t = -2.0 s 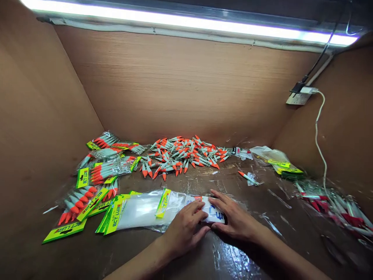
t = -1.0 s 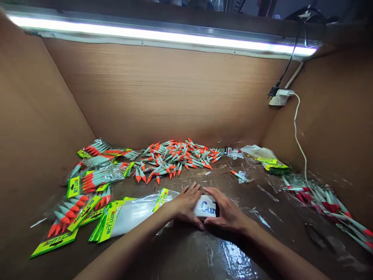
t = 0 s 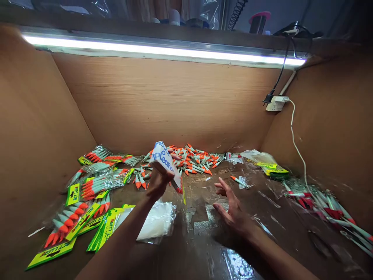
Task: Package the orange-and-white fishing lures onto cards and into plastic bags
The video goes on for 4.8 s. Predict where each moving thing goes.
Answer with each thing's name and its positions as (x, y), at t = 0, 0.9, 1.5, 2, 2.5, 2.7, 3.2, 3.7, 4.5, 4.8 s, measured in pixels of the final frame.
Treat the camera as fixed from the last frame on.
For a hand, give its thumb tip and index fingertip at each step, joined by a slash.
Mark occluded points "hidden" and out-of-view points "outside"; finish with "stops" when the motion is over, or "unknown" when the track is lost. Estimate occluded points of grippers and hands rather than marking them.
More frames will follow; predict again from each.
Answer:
white card sleeve with blue lettering: (188, 181) (185, 192) (216, 175) (222, 170) stops
clear lure bag with yellow header: (180, 211) (184, 226) (184, 223) (196, 224) (197, 226) (198, 225) (197, 229) (195, 234) (194, 231) (189, 217)
black needle-nose pliers: (320, 243) (320, 243) (320, 243) (320, 243) (320, 243) (320, 243) (320, 243) (320, 243) (320, 243) (300, 243)
right hand: (217, 203)/(221, 179) (188, 179)/(186, 171) (217, 160)/(222, 149) (205, 186)/(203, 186) (213, 192)/(211, 189) (214, 193)/(212, 190) (212, 192)/(211, 189) (211, 192)/(209, 190) (215, 190)/(211, 182) (290, 212)/(296, 205)

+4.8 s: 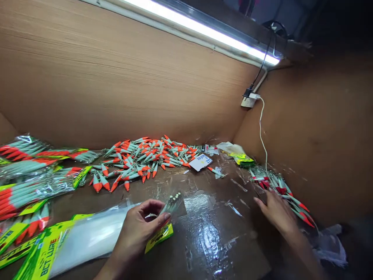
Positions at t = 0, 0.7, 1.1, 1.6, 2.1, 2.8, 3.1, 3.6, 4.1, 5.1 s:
clear lure bag with yellow header: (165, 220) (164, 208) (162, 205) (160, 205) (162, 206) (164, 206) (164, 206) (162, 206) (164, 207) (166, 207)
black needle-nose pliers: (263, 223) (229, 234) (195, 245) (186, 247) (190, 246) (193, 244) (194, 243) (196, 249) (196, 250) (200, 253)
left hand: (169, 213)/(164, 210) (165, 211)/(163, 210) (159, 214)/(162, 215) (158, 215)/(161, 216) (159, 216)/(162, 219) (160, 216)/(164, 219) (160, 217)/(164, 218) (159, 222)/(166, 222) (160, 225)/(168, 223) (162, 224)/(168, 224)

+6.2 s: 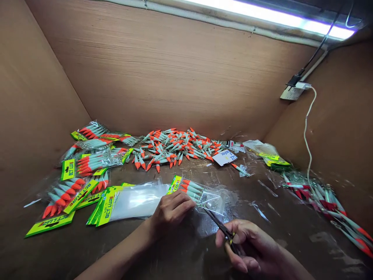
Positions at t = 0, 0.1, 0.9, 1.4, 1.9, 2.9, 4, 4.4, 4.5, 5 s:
clear lure bag with yellow header: (193, 192) (193, 192) (196, 193) (191, 195) (188, 196) (194, 209) (196, 218) (200, 218) (202, 221) (200, 221)
black needle-nose pliers: (229, 236) (229, 236) (242, 225) (254, 205) (259, 209) stops
left hand: (188, 207)/(195, 208) (188, 207)/(195, 208) (191, 200)/(192, 198) (188, 190)/(186, 186) (187, 188)/(190, 187) (195, 201)/(195, 196) (184, 187)/(191, 182) (191, 186)/(195, 182) (195, 189)/(200, 184) (196, 193)/(193, 195)
right hand: (237, 240)/(218, 244) (237, 240)/(218, 244) (248, 232)/(229, 225) (254, 205)/(252, 198) (190, 195)/(189, 196) (203, 181)/(200, 177) (232, 158)/(231, 160) (266, 169)/(257, 166) (243, 176)/(234, 170) (203, 191)/(203, 194)

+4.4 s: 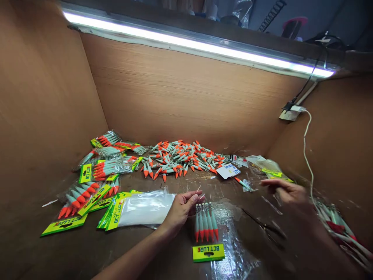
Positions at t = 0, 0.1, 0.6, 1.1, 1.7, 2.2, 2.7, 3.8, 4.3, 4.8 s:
white card sleeve with blue lettering: (228, 170) (228, 170) (228, 170) (228, 170) (228, 170) (228, 170) (228, 170) (174, 192) (179, 198) (178, 198)
clear lure bag with yellow header: (207, 228) (209, 231) (206, 232) (203, 234) (203, 236) (200, 241) (109, 155) (104, 165) stops
left hand: (199, 194)/(202, 192) (203, 197)/(206, 194) (203, 203)/(200, 205) (202, 218)/(204, 197) (197, 229)/(204, 212) (204, 235)/(205, 217) (137, 169)/(122, 151) (160, 203)/(163, 179) (159, 209)/(167, 183) (159, 208)/(169, 183)
right hand: (270, 182)/(261, 180) (247, 189)/(239, 183) (210, 201)/(209, 204) (209, 205)/(208, 207) (222, 226)/(209, 216) unknown

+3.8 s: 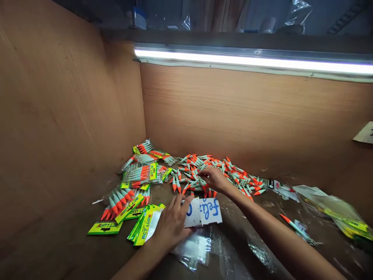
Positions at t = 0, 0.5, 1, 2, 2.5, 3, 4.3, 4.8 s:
white card sleeve with blue lettering: (202, 212) (207, 221) (207, 221) (211, 223) (207, 222) (209, 218) stops
orange-and-white fishing lure: hidden hidden (243, 192) (229, 224) (219, 228) (211, 230) stops
orange-and-white fishing lure: hidden hidden hidden hidden hidden hidden (250, 196) (259, 186)
left hand: (189, 226)/(194, 197) (188, 233)/(199, 203) (189, 231)/(202, 203) (199, 237)/(209, 207) (196, 234)/(206, 207) (194, 231)/(203, 204) (195, 231)/(202, 204) (192, 231)/(203, 205)
right hand: (202, 177)/(199, 178) (197, 178)/(196, 180) (243, 194)/(239, 196) (242, 229)/(240, 227) (218, 234)/(216, 233) (237, 195)/(235, 188) (252, 197)/(253, 199) (260, 189)/(258, 190)

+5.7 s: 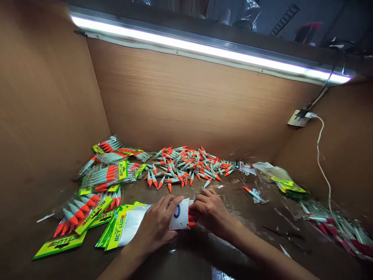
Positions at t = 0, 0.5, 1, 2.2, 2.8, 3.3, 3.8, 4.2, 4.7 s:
white card sleeve with blue lettering: (184, 214) (186, 209) (186, 208) (184, 210) (184, 210) (184, 205) (184, 203) (189, 207) (210, 231)
orange-and-white fishing lure: (191, 225) (188, 219) (188, 218) (186, 221) (186, 220) (185, 216) (188, 212) (192, 217) (214, 242)
orange-and-white fishing lure: (191, 218) (187, 213) (187, 212) (186, 215) (186, 214) (185, 210) (187, 207) (192, 211) (214, 236)
orange-and-white fishing lure: (191, 210) (187, 207) (187, 205) (186, 209) (186, 209) (184, 204) (186, 202) (191, 206) (213, 229)
orange-and-white fishing lure: (207, 183) (206, 185) (212, 182) (185, 203) (185, 203) (183, 199) (186, 197) (191, 200) (214, 223)
orange-and-white fishing lure: hidden hidden hidden hidden hidden (199, 184) (189, 189) (194, 194) (212, 217)
left hand: (173, 227)/(185, 199) (171, 223)/(180, 197) (167, 222)/(179, 196) (167, 225)/(177, 197) (165, 225)/(176, 197) (173, 221)/(176, 194) (176, 219)/(176, 192) (180, 226)/(182, 193) (204, 257)/(203, 216)
right hand: (192, 211)/(192, 212) (211, 182)/(206, 182) (215, 187)/(208, 182) (170, 165)/(171, 168) unknown

